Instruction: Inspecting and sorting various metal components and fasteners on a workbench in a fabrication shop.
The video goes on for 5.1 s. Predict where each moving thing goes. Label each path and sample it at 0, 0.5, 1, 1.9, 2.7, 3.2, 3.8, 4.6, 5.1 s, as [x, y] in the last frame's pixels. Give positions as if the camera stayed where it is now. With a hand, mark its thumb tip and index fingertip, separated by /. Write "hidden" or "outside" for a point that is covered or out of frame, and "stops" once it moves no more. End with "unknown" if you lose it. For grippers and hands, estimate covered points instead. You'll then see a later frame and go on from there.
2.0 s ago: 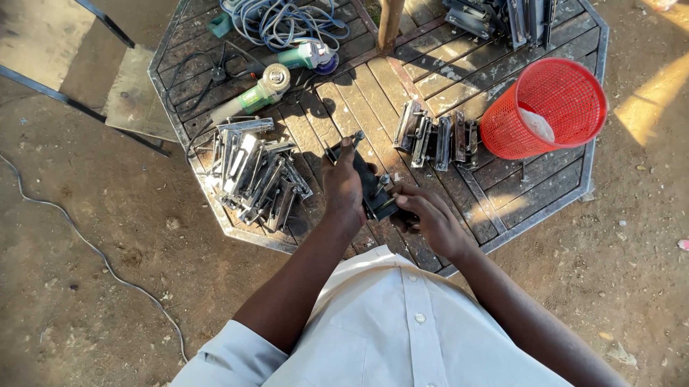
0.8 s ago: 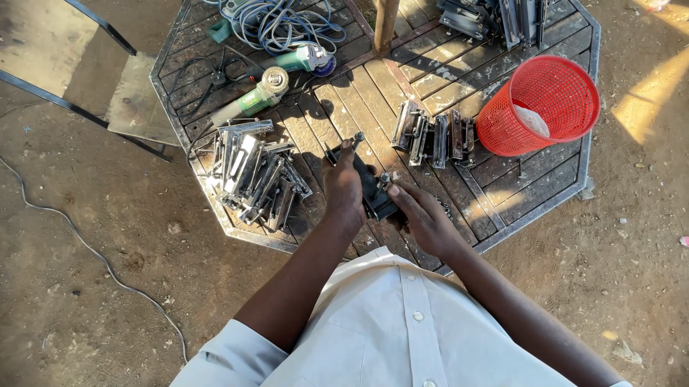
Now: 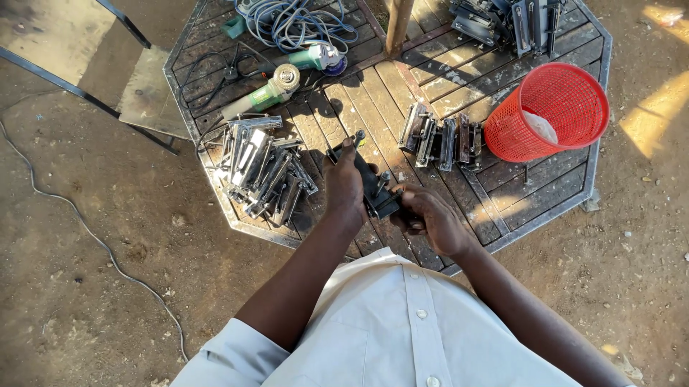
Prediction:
dark metal bracket with protruding bolts: [369, 180] [371, 181] [364, 164] [389, 161] [394, 165] [394, 169] [390, 171] [394, 163] [397, 163]
left hand: [338, 149]/[325, 164] [356, 140]/[332, 152] [379, 143]/[353, 142] [404, 153]/[381, 142] [413, 157]/[391, 150] [414, 161]/[394, 159] [406, 163]/[388, 163] [411, 156]/[391, 157] [415, 154]/[394, 152]
right hand: [406, 196]/[388, 199] [408, 174]/[386, 201] [398, 196]/[395, 198] [418, 160]/[417, 154] [431, 157]/[425, 165] [421, 167]/[419, 168] [421, 165]/[412, 180] [420, 166]/[419, 155] [433, 161]/[423, 153]

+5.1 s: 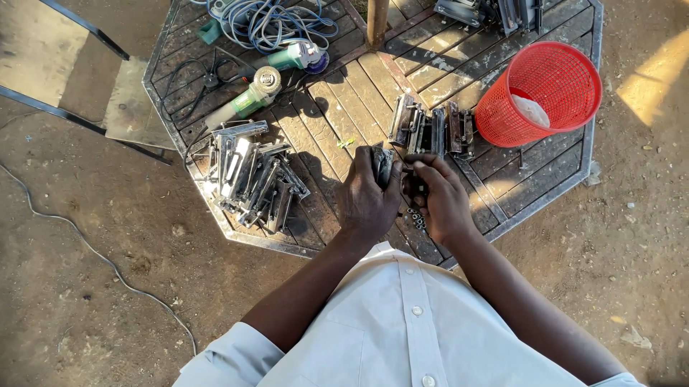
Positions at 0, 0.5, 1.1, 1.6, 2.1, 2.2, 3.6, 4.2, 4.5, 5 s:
dark metal bracket with protruding bolts: [381, 170] [381, 167] [380, 166] [373, 162] [363, 158] [362, 159] [369, 193] [377, 197] [383, 206] [385, 208]
left hand: [398, 160]/[377, 159] [396, 159]/[373, 155] [393, 159]/[373, 154] [391, 152]/[369, 150] [376, 147]/[354, 143] [377, 144]/[353, 143] [369, 153]/[361, 163] [378, 159]/[366, 168] [378, 165]/[366, 174] [381, 170]/[370, 178]
right hand: [418, 166]/[407, 158] [419, 157]/[406, 156] [421, 159]/[413, 161] [423, 162]/[415, 168] [387, 202]/[387, 189] [393, 186]/[386, 193] [401, 199]/[406, 191] [395, 216]/[401, 190] [402, 219]/[410, 186] [394, 219]/[405, 190]

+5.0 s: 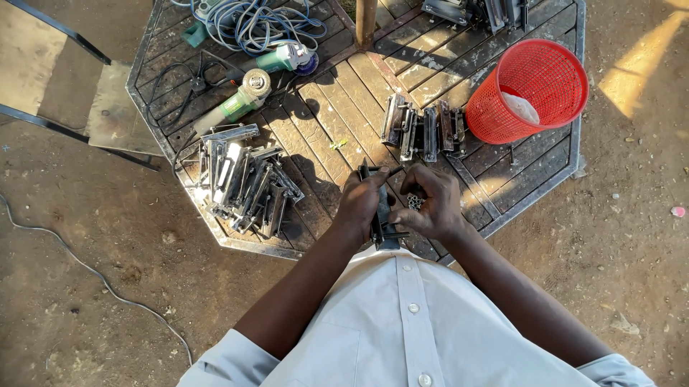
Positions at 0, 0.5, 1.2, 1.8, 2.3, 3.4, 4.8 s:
dark metal bracket with protruding bolts: [381, 210] [364, 197] [355, 191] [354, 186] [355, 186] [360, 204] [392, 248]
left hand: [377, 173]/[365, 180] [360, 159]/[348, 164] [367, 161]/[350, 164] [369, 159]/[349, 164] [370, 161]/[352, 169] [366, 176]/[350, 183] [393, 216]/[384, 226]
right hand: [393, 223]/[402, 192] [393, 192]/[398, 218] [388, 202]/[386, 206] [393, 198]/[391, 203] [392, 204]/[391, 204] [400, 211]/[397, 220] [435, 221]/[427, 224]

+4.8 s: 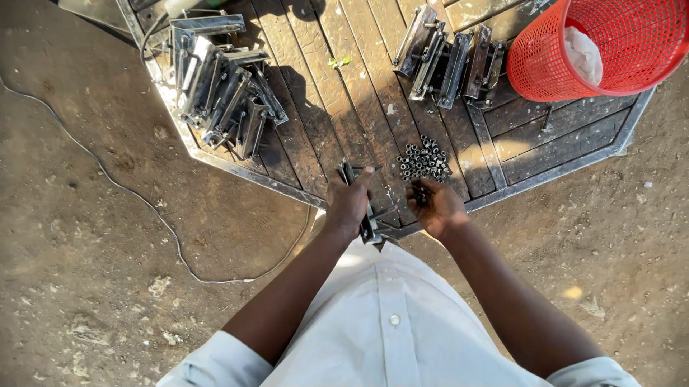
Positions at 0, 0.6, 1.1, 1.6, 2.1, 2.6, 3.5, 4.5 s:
dark metal bracket with protruding bolts: [362, 204] [364, 216] [311, 135] [296, 130] [285, 142] stops
dark metal bracket with protruding bolts: [454, 70] [454, 70] [454, 70] [454, 70] [461, 65] [423, 132] [295, 169] [359, 184]
left hand: [372, 168]/[360, 176] [372, 182]/[357, 197] [320, 133]/[301, 117] [303, 136]/[290, 106] [349, 174]/[332, 155] [358, 147]/[355, 143] [313, 144]/[322, 130] [378, 145]/[376, 145]
right hand: [422, 181]/[413, 183] [401, 165]/[409, 138] [399, 168]/[413, 142] [424, 130]/[440, 109] [453, 73]/[468, 74] [433, 124]/[427, 122] [346, 141]/[339, 146] [398, 168]/[402, 152]

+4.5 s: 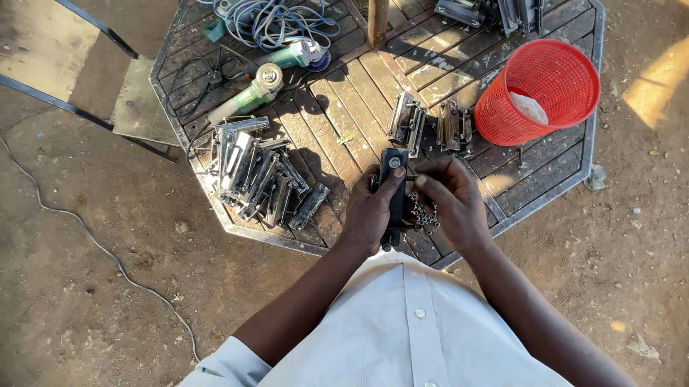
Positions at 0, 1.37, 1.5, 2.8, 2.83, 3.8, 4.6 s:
dark metal bracket with protruding bolts: [392, 198] [392, 191] [392, 193] [372, 182] [372, 182] [367, 182] [370, 188]
left hand: [401, 166]/[396, 174] [399, 160]/[397, 169] [403, 162]/[400, 172] [365, 153]/[355, 163] [364, 153]/[356, 162] [361, 150]/[363, 164] [360, 160]/[354, 170]
right hand: [418, 181]/[418, 171] [425, 173]/[418, 167] [422, 179]/[418, 168] [406, 192]/[394, 187] [405, 195]/[393, 186] [402, 192]/[387, 178] [404, 190]/[388, 185]

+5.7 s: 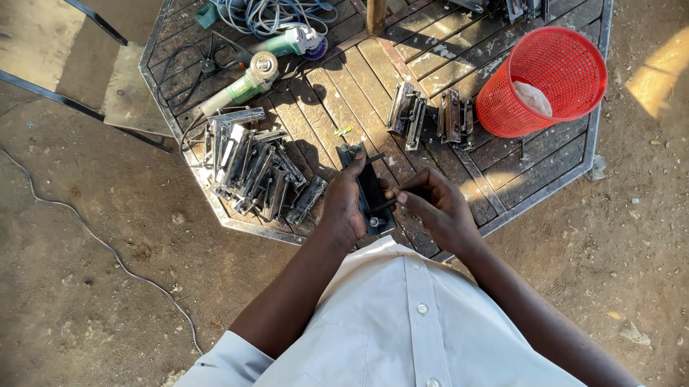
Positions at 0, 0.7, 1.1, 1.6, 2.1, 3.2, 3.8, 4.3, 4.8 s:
dark metal bracket with protruding bolts: [367, 188] [370, 181] [387, 189] [388, 203] [394, 208] [393, 206] [381, 202] stops
left hand: [361, 156]/[373, 165] [358, 149]/[366, 155] [386, 156]/[385, 159] [359, 155]/[367, 153] [384, 159]/[394, 158] [369, 155]/[379, 147] [366, 149]/[378, 148] [363, 151]/[373, 146] [372, 150]/[381, 146]
right hand: [400, 195]/[400, 189] [416, 181]/[414, 182] [426, 154]/[408, 168] [415, 158]/[409, 171] [419, 165]/[411, 155] [419, 157]/[404, 154] [407, 158]/[401, 154] [397, 165]/[394, 150] [414, 150]/[408, 152]

